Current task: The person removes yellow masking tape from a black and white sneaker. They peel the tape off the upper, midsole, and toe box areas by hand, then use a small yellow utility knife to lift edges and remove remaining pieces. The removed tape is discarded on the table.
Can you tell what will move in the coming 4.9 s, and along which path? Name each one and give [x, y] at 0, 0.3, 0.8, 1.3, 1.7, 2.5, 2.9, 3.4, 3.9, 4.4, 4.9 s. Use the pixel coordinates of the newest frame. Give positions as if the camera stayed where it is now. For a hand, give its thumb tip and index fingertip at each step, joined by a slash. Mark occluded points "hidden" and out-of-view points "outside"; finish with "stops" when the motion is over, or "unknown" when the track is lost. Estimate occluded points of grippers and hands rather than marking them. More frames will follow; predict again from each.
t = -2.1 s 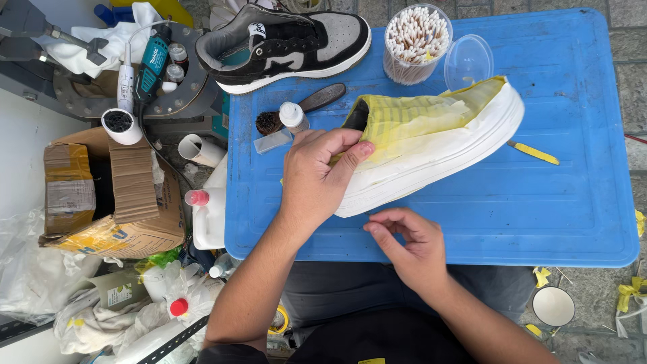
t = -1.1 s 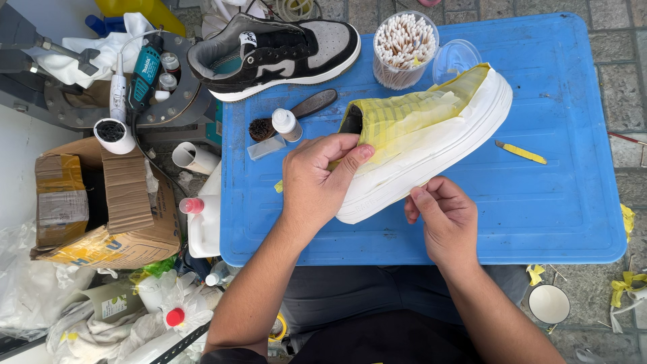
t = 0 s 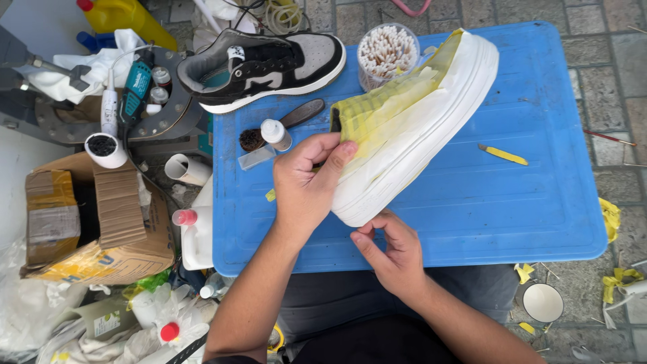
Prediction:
sneaker covered in yellow masking tape: [409, 121] [380, 146] [381, 167] [392, 156] [396, 155] [402, 154] [399, 154] [398, 154] [397, 154] [393, 151] [386, 149]
left hand: [350, 146]/[347, 141] [316, 160]/[315, 153] [314, 176]/[306, 169] [333, 163]/[327, 155] [338, 164]/[332, 157] [336, 163]/[332, 158] [340, 167]/[332, 161] [338, 166]/[331, 161] [335, 164]/[330, 160] [334, 161]/[329, 157] [345, 162]/[333, 156]
right hand: [356, 236]/[360, 232] [419, 202]/[419, 198] [445, 188]/[443, 179] [384, 213]/[379, 207] [383, 208]/[378, 207] [387, 209]/[388, 208] [385, 209]/[380, 207] [381, 210]/[375, 207] [383, 213]/[378, 211] [382, 206]/[378, 207] [504, 167]/[519, 152]

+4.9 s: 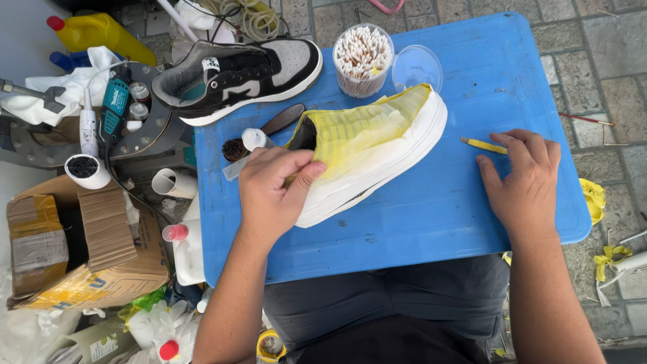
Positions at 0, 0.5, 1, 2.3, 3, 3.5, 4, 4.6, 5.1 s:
sneaker covered in yellow masking tape: [364, 150] [364, 147] [347, 141] [346, 138] stops
small yellow utility knife: [484, 146] [477, 159] [364, 201] [354, 198] [348, 197] [343, 193] stops
left hand: [324, 166]/[311, 161] [317, 161]/[309, 156] [306, 143]/[300, 129] [327, 197]/[317, 174] [327, 187]/[319, 189] [328, 185]/[318, 190] [330, 184]/[319, 189] [329, 183]/[317, 187] [331, 192]/[322, 181]
right hand: [484, 158]/[496, 142] [484, 165]/[487, 169] [373, 204]/[369, 194] [355, 201]/[362, 196] [347, 197]/[356, 192] [345, 197]/[354, 196] [345, 196]/[350, 190] stops

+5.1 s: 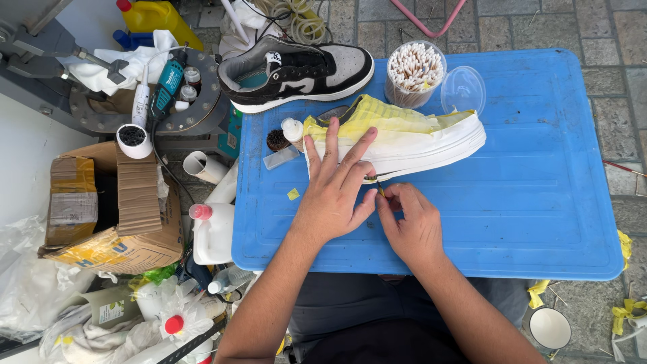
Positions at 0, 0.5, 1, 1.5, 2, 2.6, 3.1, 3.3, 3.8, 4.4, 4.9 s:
small yellow utility knife: [382, 192] [381, 191] [381, 192] [379, 191] [389, 197] [472, 210] stops
strip of yellow masking tape: hidden hidden hidden hidden hidden hidden hidden hidden [388, 180] [391, 180] [406, 182]
left hand: [372, 192]/[366, 180] [374, 183]/[363, 183] [375, 185]/[364, 184] [372, 185]/[363, 187] [374, 185]/[364, 184] [370, 183]/[366, 184] [370, 181]/[369, 179] [369, 182]/[369, 180] [366, 191]/[363, 190] [377, 143]/[357, 109] [355, 184]/[386, 119]
right hand: [377, 198]/[388, 197] [377, 196]/[387, 193] [377, 196]/[386, 196] [376, 197]/[385, 195] [385, 203]/[397, 203] [401, 194]/[401, 184] [390, 185]/[382, 175] [394, 186]/[383, 176] [401, 188]/[393, 180] [385, 190]/[395, 190] [405, 195]/[421, 200]

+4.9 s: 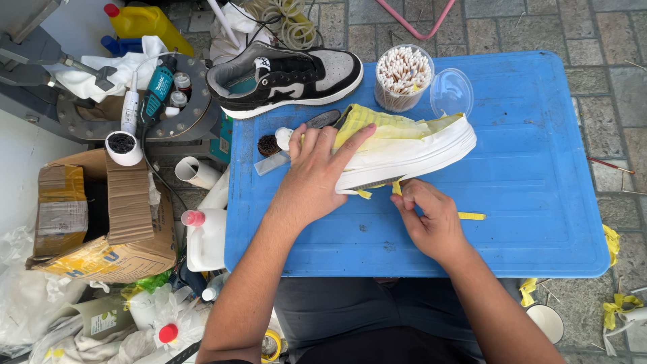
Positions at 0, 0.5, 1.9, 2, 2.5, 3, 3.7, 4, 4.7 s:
sneaker covered in yellow masking tape: [386, 149] [385, 150] [390, 148] [388, 146] [389, 148] [387, 150] [372, 164] [372, 165] [374, 174]
strip of yellow masking tape: [396, 188] [426, 188] [473, 149] [473, 149] [482, 150] [498, 145] [474, 172] [481, 180] [502, 192]
left hand: [346, 191]/[374, 128] [355, 192]/[370, 129] [346, 197]/[370, 128] [348, 197]/[369, 126] [348, 196]/[369, 127] [348, 199]/[368, 132] [433, 193]/[441, 139] [425, 194]/[436, 149] [428, 206]/[436, 167]
right hand: [396, 201]/[411, 206] [429, 208]/[436, 210] [442, 181]/[449, 183] [445, 182]/[449, 184] [458, 185]/[460, 185] [470, 177]/[478, 163] [451, 184]/[450, 180] [457, 186]/[455, 187] [475, 190]/[481, 167]

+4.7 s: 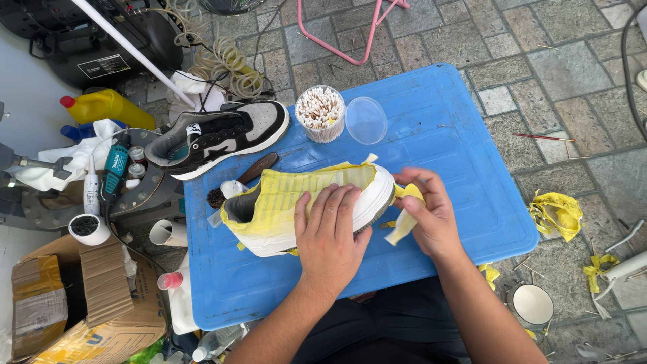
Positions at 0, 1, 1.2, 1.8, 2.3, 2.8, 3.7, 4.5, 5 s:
sneaker covered in yellow masking tape: [303, 207] [309, 219] [307, 223] [292, 230] [248, 265] [243, 268] [295, 218] stops
small bottle with white cap: [234, 190] [234, 190] [234, 190] [234, 190] [234, 190] [231, 197] [422, 82] stops
strip of yellow masking tape: [406, 206] [400, 220] [398, 221] [390, 208] [314, 260] [314, 260] [314, 260] [381, 234] [385, 237]
left hand: [365, 225]/[356, 190] [378, 268]/[360, 233] [306, 231]/[252, 219] [286, 241]/[266, 240] [239, 281]/[216, 298] [230, 284]/[209, 301] [277, 221]/[257, 232] [268, 223]/[248, 235] [273, 230]/[252, 242]
right hand: [408, 199]/[408, 176] [413, 190]/[407, 181] [410, 189]/[398, 187] [390, 228]/[384, 213] [353, 253]/[313, 220] [241, 216]/[224, 186] [423, 192]/[431, 164] [394, 222]/[397, 222] [393, 209]/[395, 213]

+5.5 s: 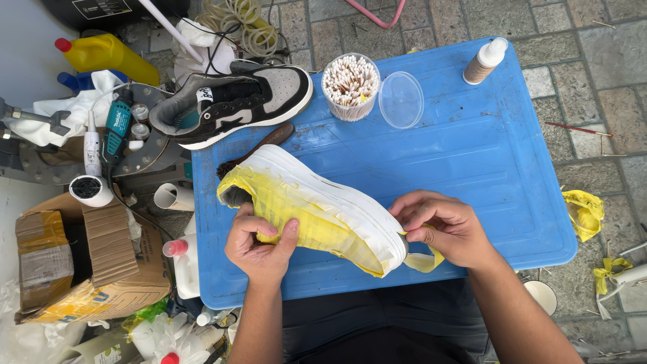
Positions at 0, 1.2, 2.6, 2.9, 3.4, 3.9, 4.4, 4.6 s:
sneaker covered in yellow masking tape: [313, 210] [319, 216] [325, 222] [324, 220] [328, 228] [325, 227] [327, 241] [324, 242]
strip of yellow masking tape: [423, 257] [426, 266] [424, 286] [416, 284] [408, 275] [401, 275] [384, 277] [380, 296]
left hand: [294, 220]/[272, 232] [301, 234]/[278, 245] [307, 232]/[285, 244] [308, 237]/[285, 250] [303, 238]/[277, 252] [305, 241]/[277, 258] [304, 236]/[271, 255] [295, 235]/[264, 253]
right hand: [409, 235]/[408, 230] [416, 254]/[415, 245] [405, 243]/[402, 242] [410, 231]/[408, 234] [418, 258]/[396, 247] [404, 238]/[403, 245] [376, 251]/[374, 253] [377, 250]/[375, 261]

